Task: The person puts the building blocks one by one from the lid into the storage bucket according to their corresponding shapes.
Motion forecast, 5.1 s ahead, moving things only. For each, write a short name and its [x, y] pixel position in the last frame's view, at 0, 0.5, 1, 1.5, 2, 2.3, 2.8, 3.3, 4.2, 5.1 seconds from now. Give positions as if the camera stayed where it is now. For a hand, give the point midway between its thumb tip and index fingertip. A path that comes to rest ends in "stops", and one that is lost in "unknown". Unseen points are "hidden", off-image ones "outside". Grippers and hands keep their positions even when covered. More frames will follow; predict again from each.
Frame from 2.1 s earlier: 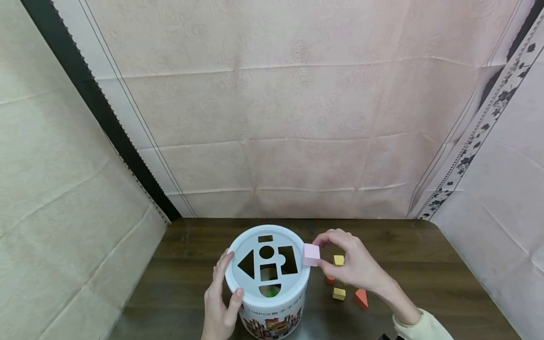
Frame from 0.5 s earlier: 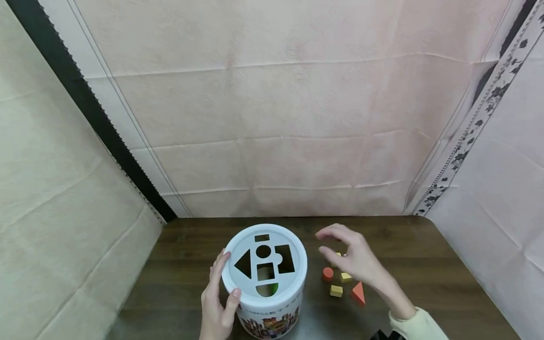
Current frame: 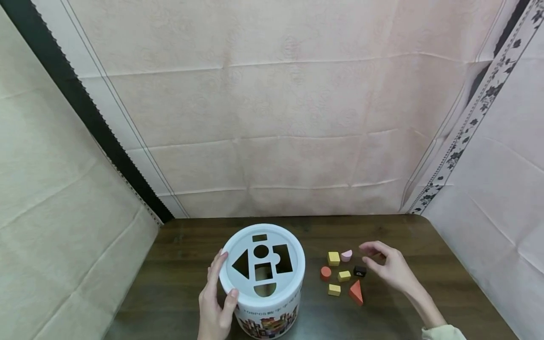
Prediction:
black rectangular block: [360, 271] [360, 271] [360, 271] [359, 272] [359, 270] [358, 266] [351, 253] [335, 241] [292, 227] [262, 231]
right hand: [359, 254] [363, 265] [362, 268] [361, 270] [362, 269] [359, 264] [353, 253] [339, 241] [294, 228] [264, 231]

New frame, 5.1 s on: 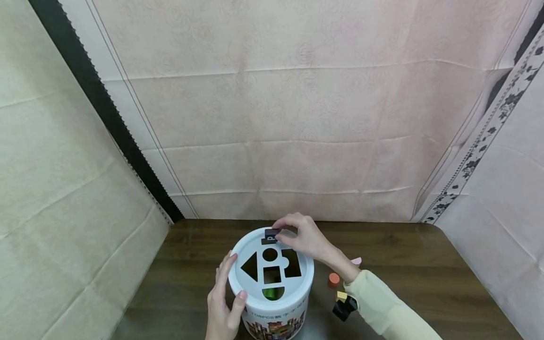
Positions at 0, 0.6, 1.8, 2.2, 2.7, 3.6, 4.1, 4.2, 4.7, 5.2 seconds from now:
pink semicircle block: [357, 261] [357, 261] [357, 261] [357, 261] [357, 261] [356, 262] [357, 263] [358, 262] [356, 254] [347, 247]
right hand: [273, 234] [279, 233] [360, 253] [361, 256] [361, 258] [354, 262] [354, 264] [355, 264] [354, 256] [345, 249]

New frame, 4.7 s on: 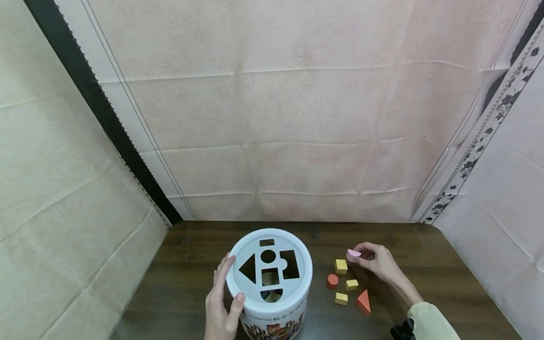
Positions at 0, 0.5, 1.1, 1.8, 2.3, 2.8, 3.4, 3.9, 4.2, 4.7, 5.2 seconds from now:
pink semicircle block: [354, 255] [344, 248] [334, 243] [311, 256] [280, 280] [272, 290] hidden hidden hidden hidden hidden
right hand: [352, 257] [343, 250] [334, 246] [308, 259] [278, 283] [270, 294] [321, 257] [357, 280] [364, 293] [366, 299] [365, 301]

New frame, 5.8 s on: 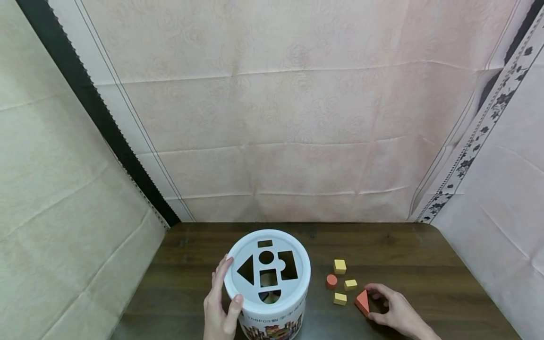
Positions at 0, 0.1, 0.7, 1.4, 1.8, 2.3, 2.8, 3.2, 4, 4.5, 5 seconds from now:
orange triangle block: [363, 302] [362, 301] [359, 288] [344, 269] [331, 262] [312, 257] [280, 258] [265, 262] [246, 266] hidden hidden
right hand: [363, 301] [363, 300] [360, 288] [347, 269] [336, 262] [317, 257] [285, 259] [269, 261] [248, 267] [280, 239] [337, 247]

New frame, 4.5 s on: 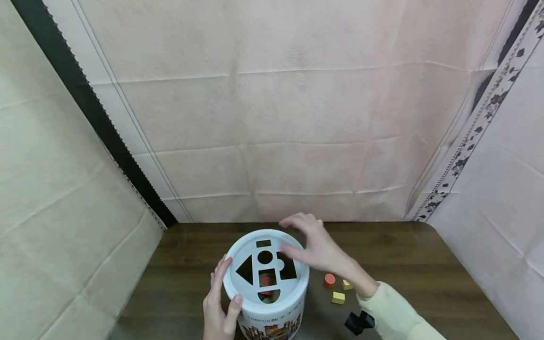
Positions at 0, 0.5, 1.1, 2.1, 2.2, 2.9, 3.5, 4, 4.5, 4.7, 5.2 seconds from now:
yellow cube block: [338, 265] [338, 265] [338, 265] [338, 265] [338, 265] [338, 265] [338, 261] [337, 257] [331, 250] [329, 246] [321, 242]
right hand: [278, 239] [335, 246] [342, 256] [340, 261] [339, 261] [340, 265] [339, 261] [338, 256] [332, 250] [331, 247] [325, 243]

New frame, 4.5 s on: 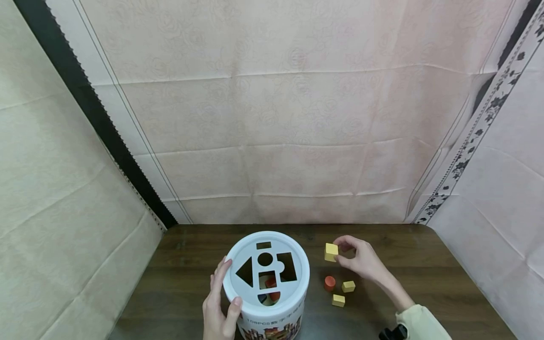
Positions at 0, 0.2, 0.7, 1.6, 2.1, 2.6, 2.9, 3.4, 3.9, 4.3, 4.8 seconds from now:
yellow cube block: [332, 252] [329, 248] [321, 244] [290, 261] [275, 269] [268, 274] hidden hidden hidden hidden hidden
right hand: [332, 252] [331, 249] [325, 245] [293, 260] [278, 269] [271, 274] [279, 266] [328, 255] [349, 270] [353, 276] [351, 281]

